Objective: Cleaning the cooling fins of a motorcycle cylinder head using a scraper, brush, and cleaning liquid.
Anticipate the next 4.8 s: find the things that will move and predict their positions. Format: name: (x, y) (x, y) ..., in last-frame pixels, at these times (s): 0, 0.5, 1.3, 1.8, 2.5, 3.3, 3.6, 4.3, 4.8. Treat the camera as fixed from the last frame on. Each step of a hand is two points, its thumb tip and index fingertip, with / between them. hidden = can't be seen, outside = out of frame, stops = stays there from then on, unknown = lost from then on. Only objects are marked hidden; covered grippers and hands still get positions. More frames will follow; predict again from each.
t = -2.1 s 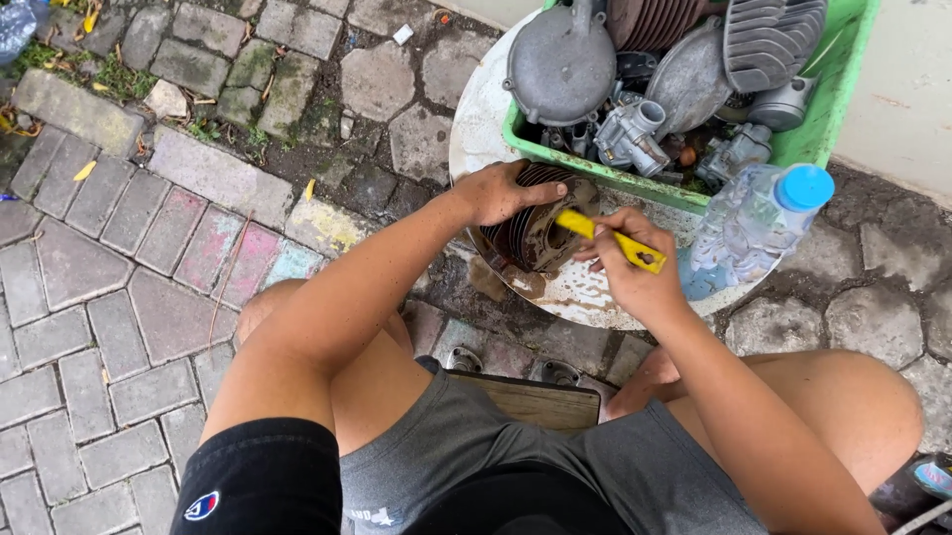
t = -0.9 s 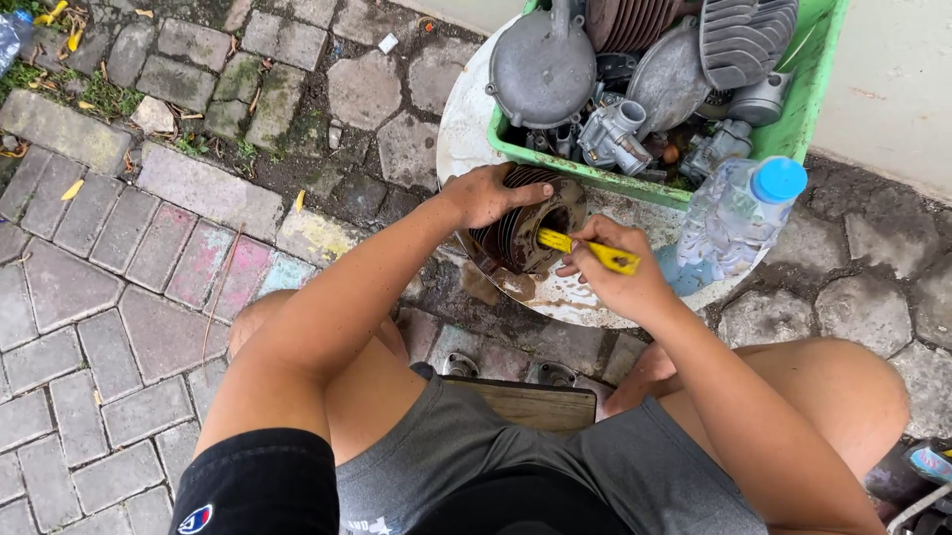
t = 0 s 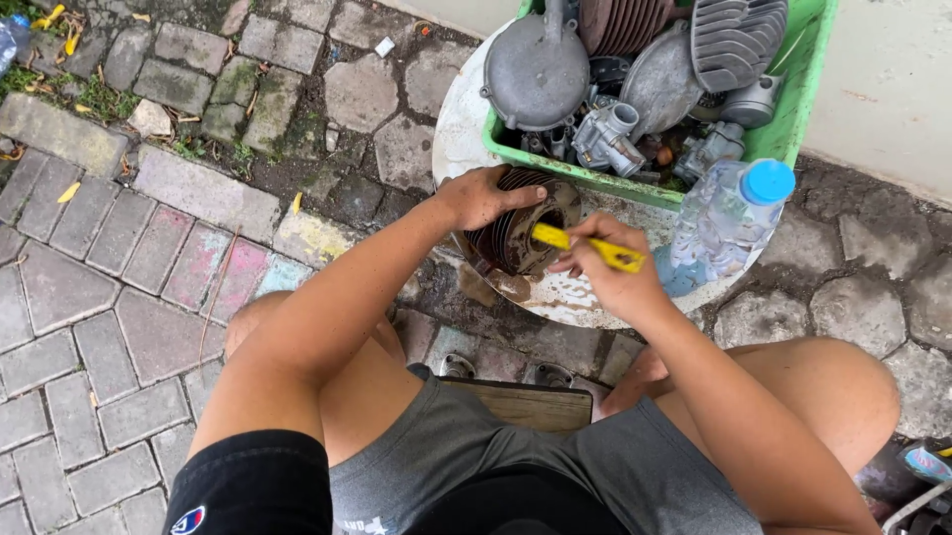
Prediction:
yellow-handled wire brush: (570, 242) (572, 231) (575, 250) (589, 263) (587, 233) (565, 272) (567, 273) (559, 245) (561, 256)
left hand: (542, 190)/(509, 177) (547, 191)/(514, 175) (540, 188)/(509, 176) (548, 190)/(516, 176) (543, 188)/(512, 177) (542, 200)/(510, 173) (531, 212)/(502, 180) stops
right hand: (575, 245)/(566, 241) (581, 239)/(571, 233) (583, 254)/(580, 249) (591, 262)/(580, 244) (581, 231)/(576, 221) (588, 281)/(555, 255) (578, 294)/(576, 271) (590, 268)/(577, 256) (604, 281)/(582, 262)

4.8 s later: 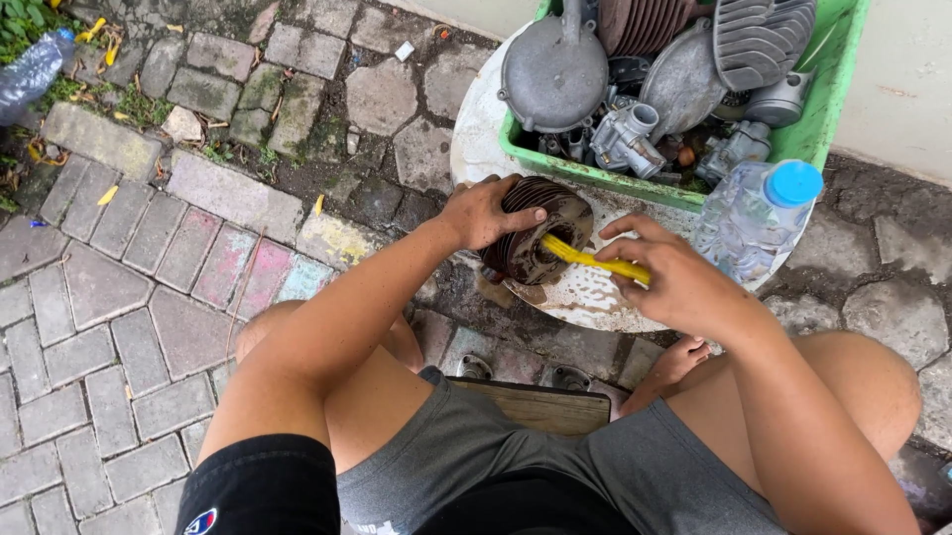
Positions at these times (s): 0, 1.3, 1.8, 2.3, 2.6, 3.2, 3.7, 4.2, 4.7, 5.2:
yellow-handled wire brush: (577, 257) (593, 242) (577, 252) (579, 253) (588, 239) (587, 239) (650, 269) (577, 246) (552, 188) (414, 129)
clear plastic bottle with blue cap: (748, 227) (748, 227) (748, 227) (748, 227) (748, 227) (748, 227) (748, 227) (748, 227) (748, 212) (928, 277)
left hand: (544, 214)/(516, 181) (553, 201)/(519, 175) (558, 200)/(521, 173) (554, 199)/(520, 174) (556, 200)/(520, 173) (556, 203)/(522, 175) (542, 215)/(519, 186) (577, 225)/(594, 212) (580, 185)/(581, 191) (452, 111)/(468, 111)
right hand: (621, 284)/(599, 264) (605, 254)/(603, 252) (587, 274)/(587, 265) (587, 267)/(586, 263) (595, 252)/(591, 250) (592, 244)/(588, 241) (656, 279)/(656, 269) (589, 295)/(582, 271) (706, 223)/(774, 173) outside

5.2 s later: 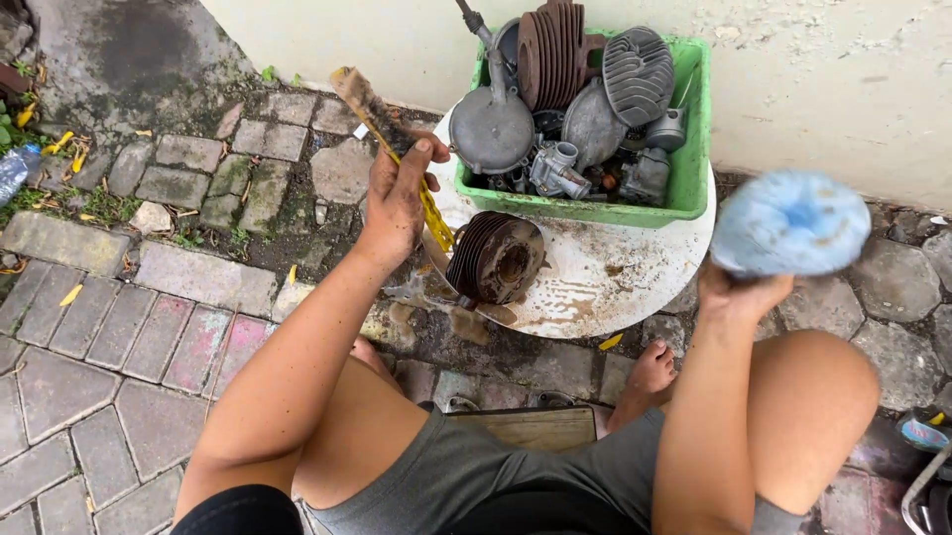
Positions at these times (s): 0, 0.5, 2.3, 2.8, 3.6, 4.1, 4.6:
yellow-handled wire brush: (399, 163) (402, 167) (428, 162) (517, 245) (583, 337) (574, 373) (570, 378)
clear plastic bottle with blue cap: (785, 227) (737, 272) (664, 283) (646, 212) (609, 312) (582, 339) (581, 347)
left hand: (426, 147)/(437, 148) (427, 158)/(435, 164) (451, 151)/(458, 157) (536, 323)/(549, 269) (667, 366)/(634, 344) (637, 403)/(595, 381) (632, 396)/(600, 381)
right hand: (832, 155)/(879, 151) (796, 234)/(844, 232) (730, 243)/(783, 220) (694, 153)/(800, 133) (587, 323)/(581, 271) (538, 328)/(548, 309) (536, 327)/(543, 311)

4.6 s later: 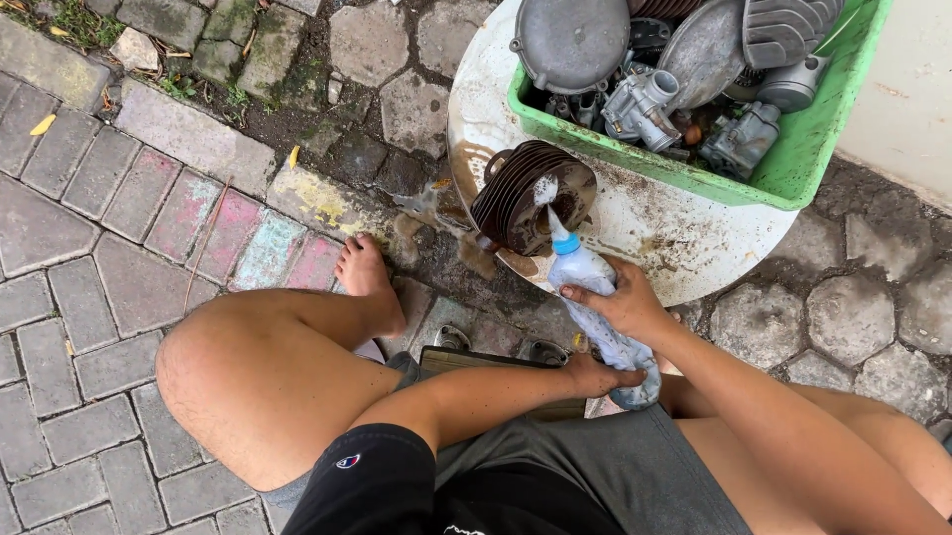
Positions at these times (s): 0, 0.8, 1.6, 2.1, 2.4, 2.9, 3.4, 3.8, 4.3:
yellow-handled wire brush: (580, 342) (583, 349) (592, 337) (582, 352) (599, 341) (601, 351) (607, 349) (611, 350) (610, 331)
clear plastic bottle with blue cap: (604, 317) (606, 324) (618, 312) (602, 326) (621, 318) (620, 328) (623, 326) (626, 327) (630, 307)
left hand: (646, 382)/(609, 350) (640, 375)/(617, 342) (637, 384)/(632, 339) (629, 395)/(637, 364) (634, 381)/(634, 340) (630, 393)/(633, 352) (635, 390)/(640, 353) (638, 385)/(641, 346) (632, 367)/(639, 332)
right hand: (564, 289)/(576, 271) (566, 300)/(579, 289) (585, 277)/(598, 271) (566, 300)/(579, 294) (593, 281)/(604, 278) (587, 298)/(599, 293) (597, 298)/(609, 300) (604, 296)/(615, 300) (614, 282)/(624, 288)

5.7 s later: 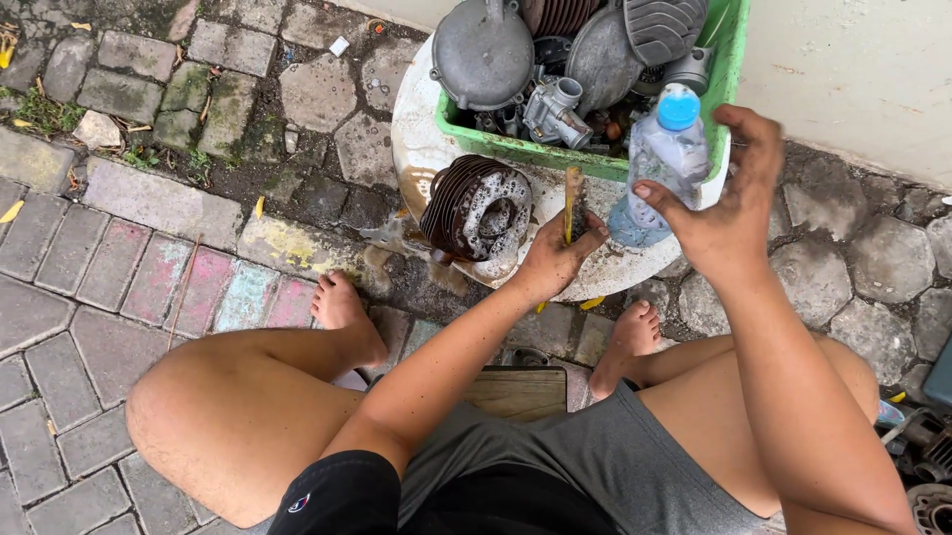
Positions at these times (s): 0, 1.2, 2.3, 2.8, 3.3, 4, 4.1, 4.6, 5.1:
yellow-handled wire brush: (570, 223) (578, 244) (502, 253) (487, 248) (492, 214) (495, 219) (472, 250) (503, 227) (470, 273)
left hand: (603, 235)/(599, 231) (474, 195)/(475, 186) (482, 163)/(495, 134) (472, 157)/(491, 135) (462, 148)/(491, 128) (463, 156)/(490, 137) stops
right hand: (652, 185)/(720, 126) (554, 231)/(541, 240) (495, 262)/(497, 256) (483, 262)/(480, 256) (488, 238)/(489, 220) (487, 249)/(493, 220) (472, 266)/(476, 235) (491, 252)/(502, 233) (468, 275)/(479, 255)

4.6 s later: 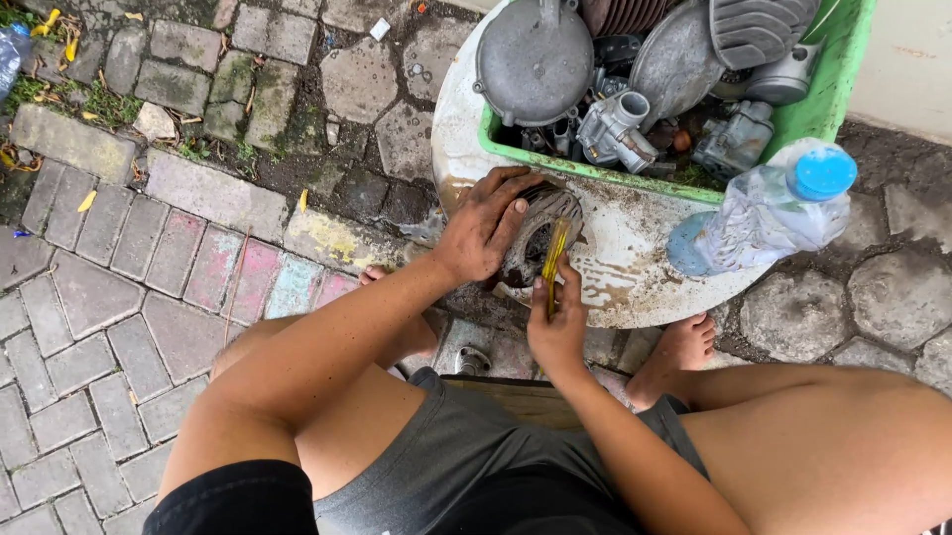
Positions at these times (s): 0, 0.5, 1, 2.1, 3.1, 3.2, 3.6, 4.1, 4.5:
yellow-handled wire brush: (552, 265) (514, 318) (530, 280) (555, 254) (561, 265) (546, 269) (534, 246) (530, 259) (526, 256)
rusty finned engine cylinder: (531, 230) (532, 230) (526, 234) (532, 232) (514, 246) (509, 245) (508, 244) (514, 238) (512, 233)
left hand: (515, 204)/(543, 180) (516, 205)/(542, 180) (499, 200)/(535, 182) (503, 198)/(542, 180) (500, 214)/(527, 192) (500, 223)/(523, 193) (508, 236)/(525, 192) (512, 222)/(527, 191) (512, 219)/(526, 186)
right hand: (537, 292)/(550, 270) (513, 322)/(525, 296) (514, 304)/(522, 280) (542, 287)/(545, 255) (620, 294)/(599, 281) (612, 294)/(572, 273) (566, 278)/(542, 252) (551, 291)/(561, 293) (544, 269)/(539, 264)

